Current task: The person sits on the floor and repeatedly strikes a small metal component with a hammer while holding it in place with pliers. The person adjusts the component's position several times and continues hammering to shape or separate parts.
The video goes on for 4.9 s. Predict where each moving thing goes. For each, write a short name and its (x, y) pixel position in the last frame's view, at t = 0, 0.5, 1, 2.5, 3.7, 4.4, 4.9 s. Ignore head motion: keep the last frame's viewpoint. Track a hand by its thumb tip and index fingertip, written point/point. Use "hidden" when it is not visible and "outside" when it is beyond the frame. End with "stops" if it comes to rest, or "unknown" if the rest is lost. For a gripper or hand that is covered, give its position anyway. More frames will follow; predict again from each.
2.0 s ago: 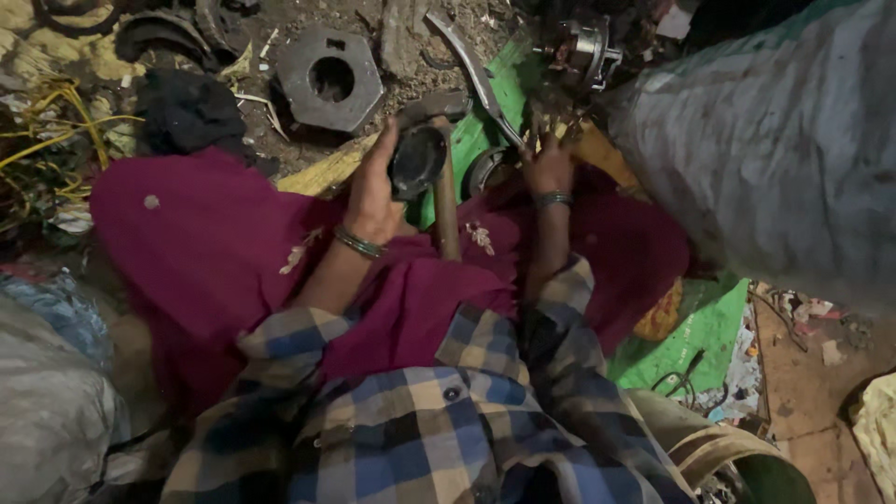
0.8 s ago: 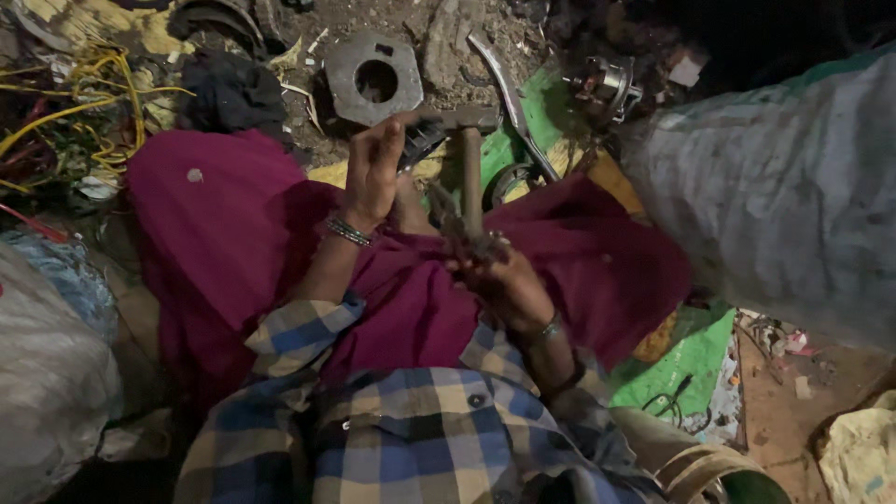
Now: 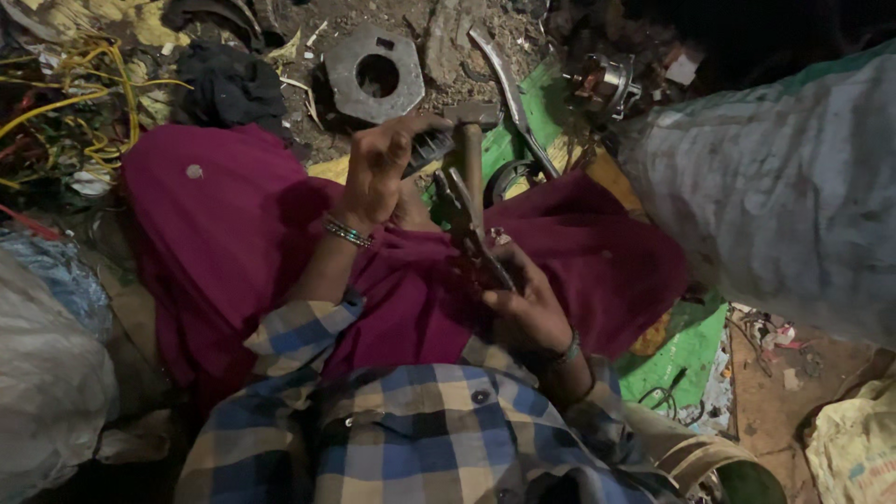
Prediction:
round black metal cap: (426, 146) (432, 151) (436, 155) (432, 155) (374, 122) (377, 125) (396, 126)
red-handled pliers: (473, 235) (471, 229) (471, 229) (512, 224) (565, 158) stops
left hand: (401, 134)/(441, 122) (413, 148)/(448, 135) (418, 146)/(448, 143) (404, 135)/(448, 116) (385, 119)/(374, 108) (385, 106)/(364, 125) (397, 90)/(401, 94)
right hand: (485, 296)/(484, 265) (483, 290)/(483, 260) (479, 290)/(483, 258) (497, 265)/(502, 227) (542, 195)/(569, 181) (472, 215)/(495, 187) (502, 193)/(483, 208)

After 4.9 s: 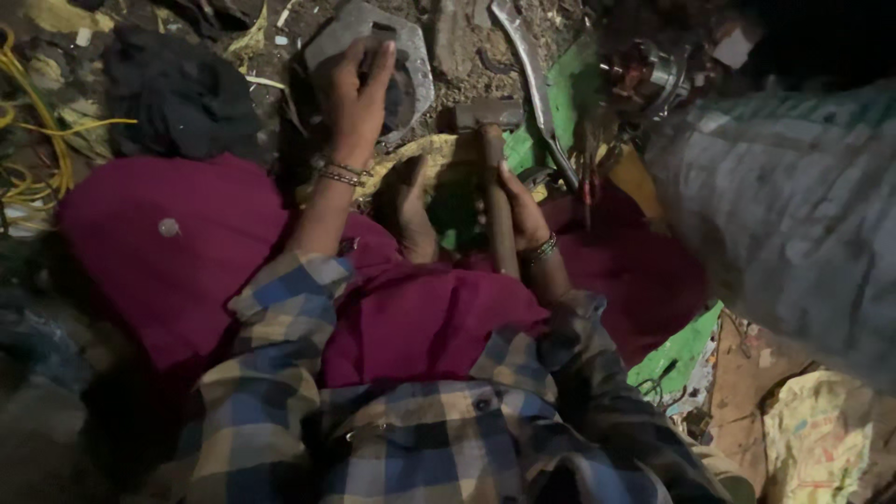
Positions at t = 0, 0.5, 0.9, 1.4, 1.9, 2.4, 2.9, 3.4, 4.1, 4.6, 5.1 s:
round black metal cap: (386, 95) (401, 93) (411, 90) (412, 94) (408, 93) (397, 98) (397, 99) (401, 96) (397, 102) (402, 117) (386, 99)
wooden-handled hammer: (496, 171) (483, 151) (443, 144) (466, 142) (491, 135) (443, 145) (441, 145) (482, 138) (447, 139) (505, 140) (502, 176)
left hand: (387, 52)/(390, 51) (383, 37)/(381, 89) (390, 44)/(385, 90) (392, 47)/(394, 91) (384, 59)/(379, 57) (373, 52)/(377, 75) (375, 61)/(378, 63) (381, 62)/(377, 62) (373, 49)/(374, 92) (402, 51)/(394, 64) (393, 124)/(406, 78)
right hand: (504, 168)/(482, 181) (472, 190)/(485, 167) (441, 180)/(458, 152) (463, 181)/(487, 146) (476, 170)/(501, 145) (443, 176)/(462, 153) (440, 174)/(457, 150) (466, 184)/(476, 146) (444, 163)/(466, 133) (493, 169)/(507, 143) (486, 157)/(482, 161)

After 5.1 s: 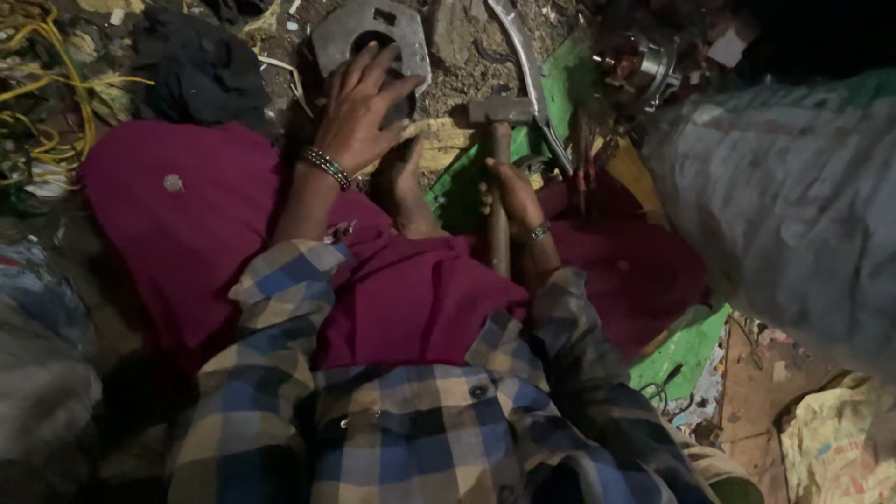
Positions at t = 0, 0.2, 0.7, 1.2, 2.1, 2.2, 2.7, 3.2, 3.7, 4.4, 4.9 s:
round black metal cap: (395, 101) (394, 95) (384, 62) (409, 97) (409, 88) (410, 88) (417, 97) (414, 89) (414, 87) (405, 88) (415, 88)
wooden-handled hammer: (500, 165) (498, 162) (502, 162) (502, 164) (503, 163) (502, 163) (504, 144) (500, 133) (514, 124) (466, 125) (478, 120)
left hand: (401, 125)/(414, 80) (410, 136)/(418, 73) (409, 89)/(378, 17) (427, 94)/(400, 66) (408, 93)/(396, 62) (408, 91)/(393, 62) (398, 112)/(407, 81) (408, 98)/(400, 76) (399, 101)/(398, 76) (400, 98)/(400, 68) (406, 90)/(404, 75)
right hand: (491, 159)/(487, 164) (487, 154)/(484, 161) (491, 151)/(486, 159) (492, 156)/(490, 164) (489, 154)/(485, 157) (490, 154)/(485, 157) (486, 176)/(512, 144) (475, 172)/(504, 145) (489, 172)/(521, 130) (465, 168)/(491, 121) (462, 157)/(497, 110)

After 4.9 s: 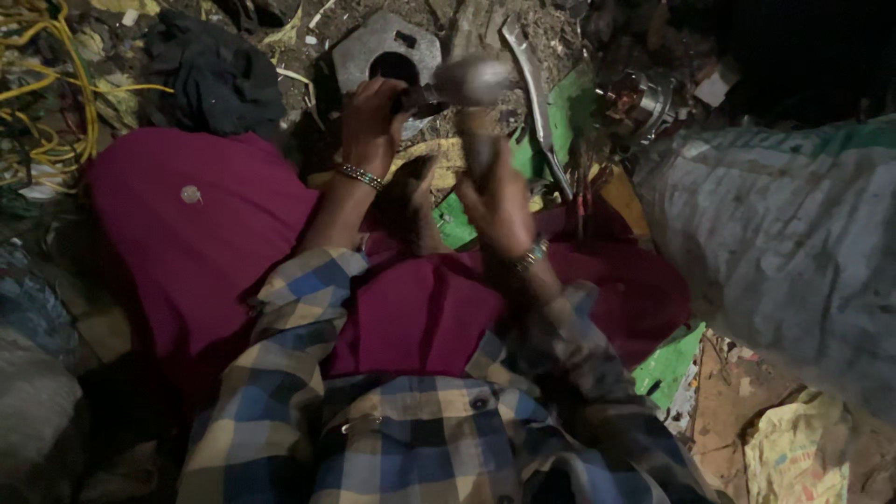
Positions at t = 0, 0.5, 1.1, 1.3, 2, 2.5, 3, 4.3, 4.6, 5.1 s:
round black metal cap: (414, 102) (419, 104) (407, 107) (410, 99) (410, 97) (408, 80) (393, 85) (417, 135) (403, 130) (389, 133)
red-handled pliers: (580, 188) (580, 188) (580, 188) (580, 188) (580, 188) (580, 188) (580, 188) (589, 145) (634, 153) (497, 229)
wooden-handled hammer: (482, 140) (507, 141) (464, 155) (483, 155) (522, 131) (488, 200) stops
left hand: (405, 103)/(405, 89) (407, 112)/(405, 88) (399, 85)/(405, 81) (412, 103)/(406, 85) (409, 104)/(394, 89) (408, 84)/(396, 66) (384, 92)/(386, 78) (374, 112)/(424, 108) (369, 105)/(397, 95) (370, 109)/(394, 96)
right hand: (463, 174)/(499, 131) (475, 175)/(514, 128) (455, 199)/(479, 151) (470, 198)/(501, 159) (490, 181)/(522, 139) (479, 208)/(476, 201) (497, 185)/(504, 177) (567, 147)/(568, 148) (566, 177)/(572, 148) (462, 243)/(453, 235)

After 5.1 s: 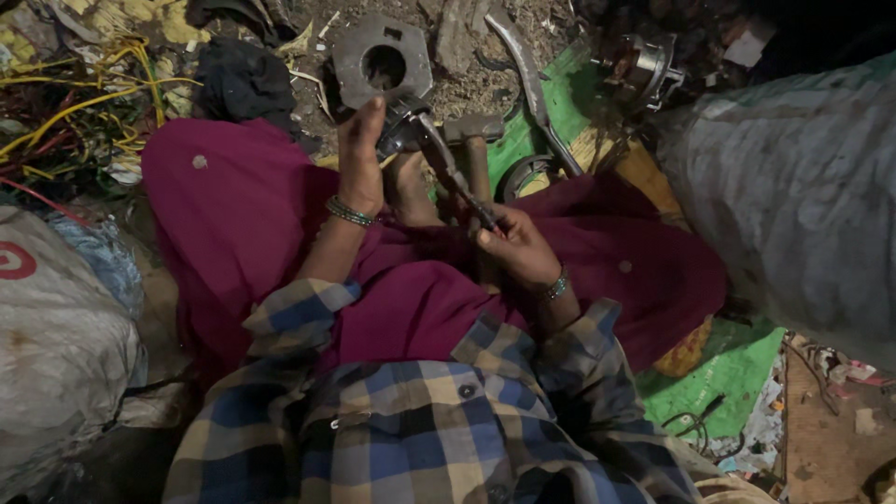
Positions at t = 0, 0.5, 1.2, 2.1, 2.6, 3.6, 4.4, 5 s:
round black metal cap: (399, 126) (399, 128) (412, 127) (417, 140) (410, 98) (455, 111) stops
red-handled pliers: (454, 175) (450, 174) (457, 179) (462, 169) (483, 174) (447, 72) (454, 75) (560, 64)
left hand: (376, 103)/(404, 94) (386, 114)/(403, 110) (404, 114)/(417, 101) (374, 114)/(389, 99) (420, 99)/(412, 77) (443, 108)/(449, 87) stops
right hand: (478, 233)/(472, 228) (479, 236)/(475, 234) (464, 231)/(472, 190) (475, 211)/(481, 177) (491, 209)/(489, 198) (492, 151)/(491, 129) (485, 157)/(495, 143) (555, 148)/(563, 130)

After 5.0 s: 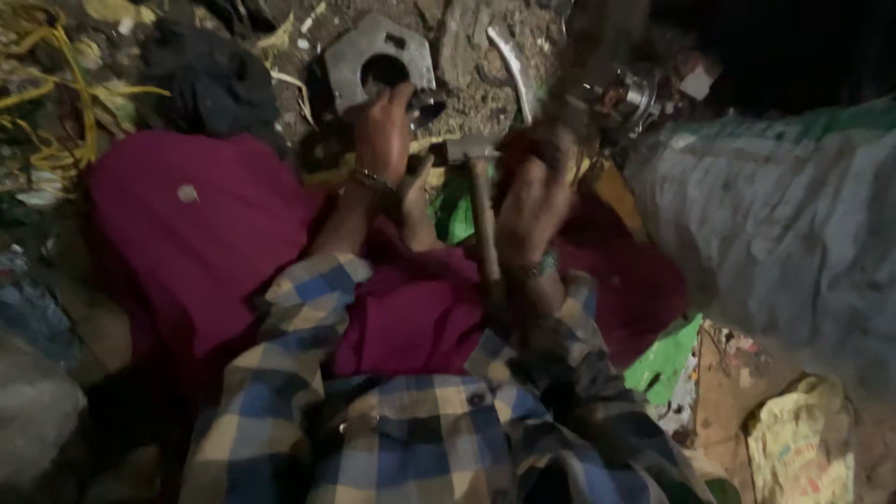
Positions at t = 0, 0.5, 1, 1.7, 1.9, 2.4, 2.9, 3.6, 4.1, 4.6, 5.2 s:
round black metal cap: (420, 106) (419, 106) (420, 107) (417, 110) (420, 107) (420, 106) (416, 109) (404, 104) (400, 92) (405, 94) (440, 116)
red-handled pliers: (574, 98) (635, 97) (602, 103) (471, 95) (654, 85) (677, 108) (685, 102) (451, 112) (525, 112) (512, 182) (458, 177)
left hand: (404, 106)/(412, 81) (401, 108)/(412, 81) (399, 107)/(411, 80) (400, 104)/(406, 78) (404, 106)/(412, 76) (404, 104)/(413, 73) (406, 110)/(406, 82) (391, 102)/(399, 75) (403, 86)/(384, 68) (368, 71)/(369, 61) (418, 97)/(432, 84)
right hand: (535, 160)/(538, 140) (557, 181)/(571, 137) (534, 170)/(545, 141) (472, 140)/(479, 111) (584, 183)/(600, 125) (551, 184)/(564, 140) (586, 179)/(576, 126) (458, 156)/(455, 149) (526, 150)/(523, 136) (512, 215)/(498, 188) (473, 228)/(458, 205)

